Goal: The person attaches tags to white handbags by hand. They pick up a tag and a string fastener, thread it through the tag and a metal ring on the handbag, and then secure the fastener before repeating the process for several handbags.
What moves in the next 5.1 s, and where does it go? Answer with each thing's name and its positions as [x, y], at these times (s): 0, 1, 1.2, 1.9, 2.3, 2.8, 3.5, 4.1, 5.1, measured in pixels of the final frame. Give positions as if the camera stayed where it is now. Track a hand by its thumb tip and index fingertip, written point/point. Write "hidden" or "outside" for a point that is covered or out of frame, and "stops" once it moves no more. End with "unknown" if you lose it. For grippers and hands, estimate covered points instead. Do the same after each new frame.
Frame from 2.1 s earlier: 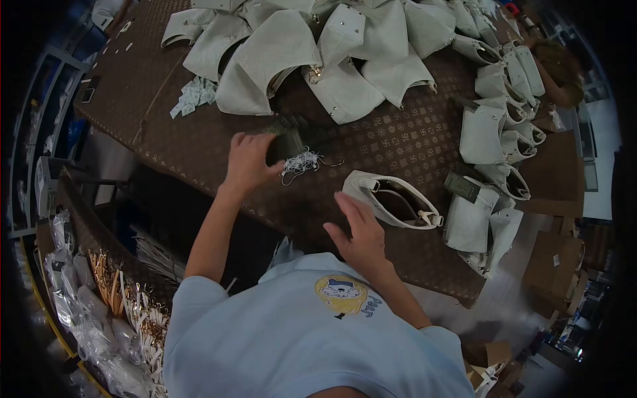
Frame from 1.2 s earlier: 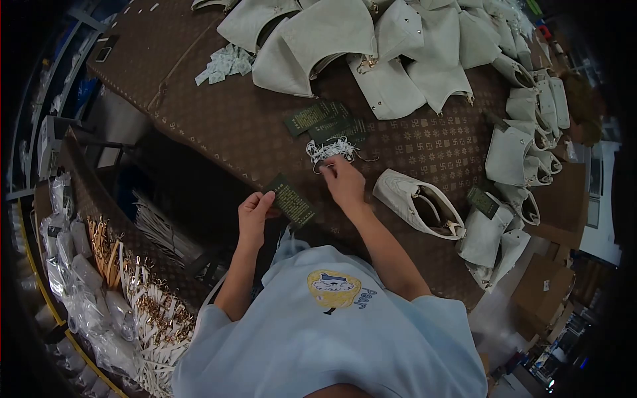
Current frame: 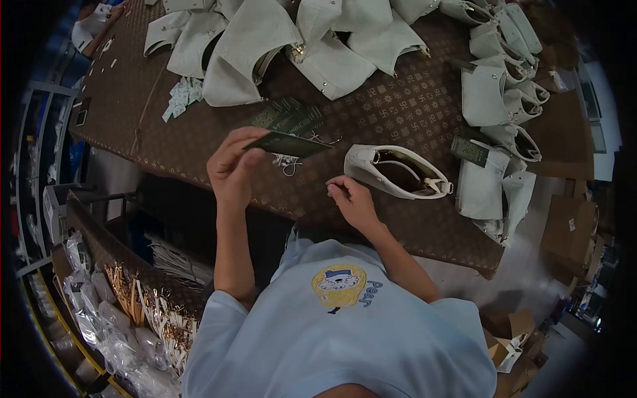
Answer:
dark green hang tag: [289, 144] [246, 168] [254, 168] [317, 165] [372, 197] [381, 227] [371, 225] [379, 241] [381, 238]
white string fastener: hidden hidden hidden [382, 175] [390, 252] [393, 215] [389, 215] [392, 214] [390, 209]
left hand: [263, 153]/[265, 140] [205, 188]/[213, 170] [221, 168]/[226, 158] [295, 164]/[297, 147] [364, 220]/[378, 209] [371, 210]/[376, 195] [362, 218]/[369, 198] [371, 224]/[378, 205] [376, 224]/[386, 208]
right hand: [331, 188]/[331, 183] [275, 167]/[270, 155] [277, 154]/[272, 136] [391, 189]/[394, 185] [378, 219]/[383, 194] [393, 221]/[397, 219] [379, 212]/[387, 210] [392, 217]/[398, 215] [392, 216]/[396, 214]

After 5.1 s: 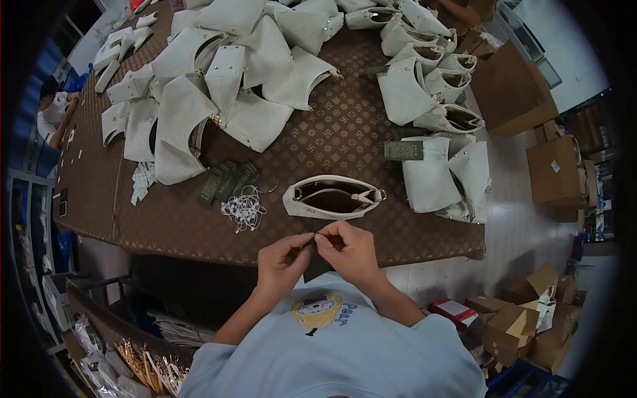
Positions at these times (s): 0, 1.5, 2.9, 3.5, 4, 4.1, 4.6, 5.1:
dark green hang tag: [316, 263] hidden hidden hidden [316, 221] [318, 220] [325, 235] hidden
white string fastener: [316, 235] [326, 241] [322, 225] [324, 213] [327, 211] [326, 211] [327, 221] [319, 223]
white handbag: [332, 197] [338, 198] [338, 184] [337, 184] [329, 188] stops
left hand: [309, 251]/[311, 235] [301, 213]/[310, 207] [317, 212]/[313, 208] [324, 212]/[323, 206] [312, 230]/[308, 230] [314, 224]/[310, 223] [316, 235]/[320, 232] [311, 227]/[312, 222]
right hand: [318, 241]/[323, 237] [328, 225]/[323, 228] [320, 213]/[313, 215] [325, 217]/[320, 202] [343, 200]/[339, 201] [340, 204]/[336, 206] [340, 213]/[335, 217] [323, 227]/[324, 225]

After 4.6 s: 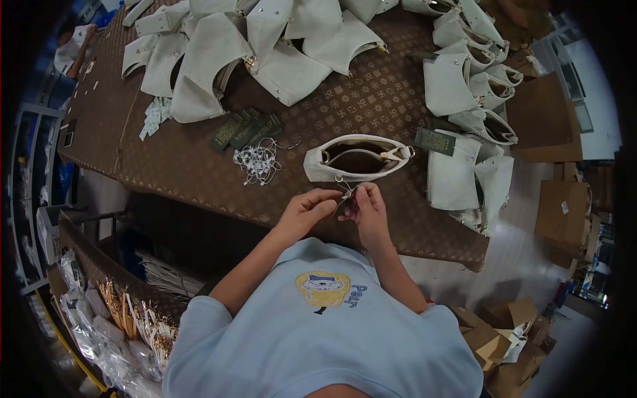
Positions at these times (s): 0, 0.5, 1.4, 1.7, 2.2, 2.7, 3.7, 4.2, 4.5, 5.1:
dark green hang tag: [341, 207] hidden hidden hidden hidden [334, 185] stops
left hand: [333, 204]/[338, 202] [330, 195]/[332, 190] [330, 194]/[335, 191] [332, 197]/[336, 193] [329, 191]/[336, 190] [296, 183]/[299, 176] [299, 199]/[298, 193] stops
right hand: [362, 187]/[355, 191] [343, 198]/[345, 196] [345, 198]/[345, 194] [340, 199]/[343, 196] [344, 197]/[352, 184] [363, 185]/[361, 173] [360, 183]/[360, 170] stops

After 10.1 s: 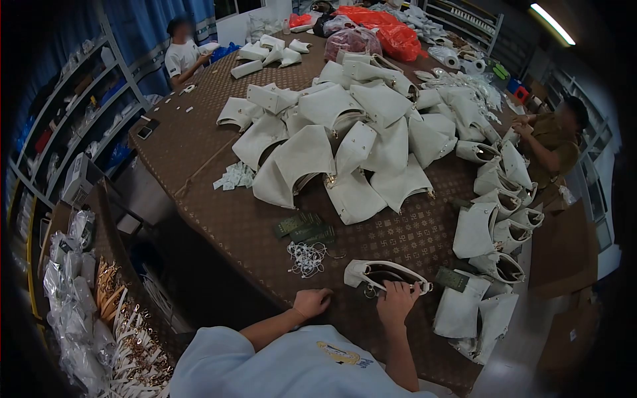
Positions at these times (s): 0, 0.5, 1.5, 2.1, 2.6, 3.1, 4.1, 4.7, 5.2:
dark green hang tag: [364, 291] [365, 300] [362, 340] [407, 335] [413, 333] stops
white string fastener: [369, 293] [373, 302] [373, 337] hidden hidden hidden hidden hidden hidden
white handbag: [386, 276] [389, 288] [399, 321] [446, 345] stops
white handbag: [305, 152] [305, 152] [305, 152] [305, 152] [305, 152] [305, 152] [305, 152] [317, 240] [369, 307]
left hand: [329, 298]/[330, 293] [329, 298]/[330, 293] [329, 296]/[331, 292] [329, 296]/[330, 292] [330, 295]/[331, 292] [329, 294]/[330, 291] [271, 252]/[273, 247] [303, 240]/[293, 202] [352, 310]/[354, 294]
right hand: [385, 291]/[387, 283] [387, 303]/[392, 304] [392, 337]/[391, 329] [445, 346]/[455, 333] [483, 327]/[482, 316] [542, 374]/[522, 381] [313, 177]/[320, 181] [341, 222]/[336, 229] [347, 333]/[339, 325]

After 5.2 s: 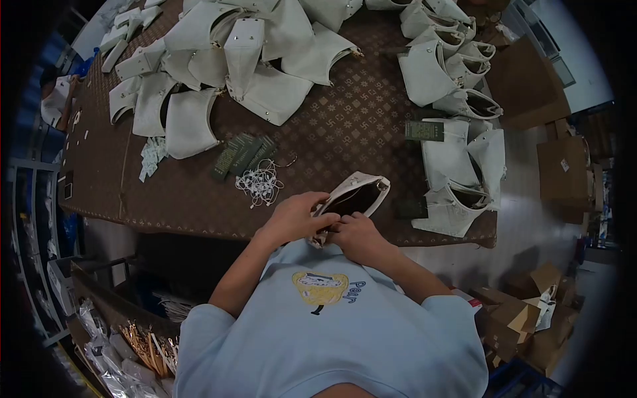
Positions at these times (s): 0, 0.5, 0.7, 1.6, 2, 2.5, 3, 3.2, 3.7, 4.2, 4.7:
white handbag: [350, 204] [339, 163] [340, 158] [352, 196] [349, 194] [362, 185] stops
dark green hang tag: [227, 159] [227, 159] [227, 159] [227, 159] [228, 150] [219, 150] [254, 189] [258, 195] [263, 201] [278, 176] [291, 184]
white string fastener: hidden hidden hidden hidden hidden hidden hidden [278, 181] [274, 162] [286, 155] [306, 181]
left hand: [334, 217]/[326, 197] [330, 184]/[319, 160] [327, 189]/[316, 165] [248, 171]/[245, 164] [233, 158]/[215, 150] [228, 156]/[211, 153] [247, 182]/[254, 177] [245, 191]/[253, 188] [248, 192]/[265, 186] [262, 170]/[278, 165] [270, 177]/[282, 176]
right hand: [344, 241]/[332, 237] [349, 208]/[348, 187] [359, 200]/[356, 193] [367, 182]/[367, 176] [350, 175]/[347, 161] [293, 175]/[294, 168] [286, 175]/[294, 172] [277, 184]/[284, 179] [278, 150]/[283, 153] [293, 180]/[297, 177] [307, 176]/[298, 192]

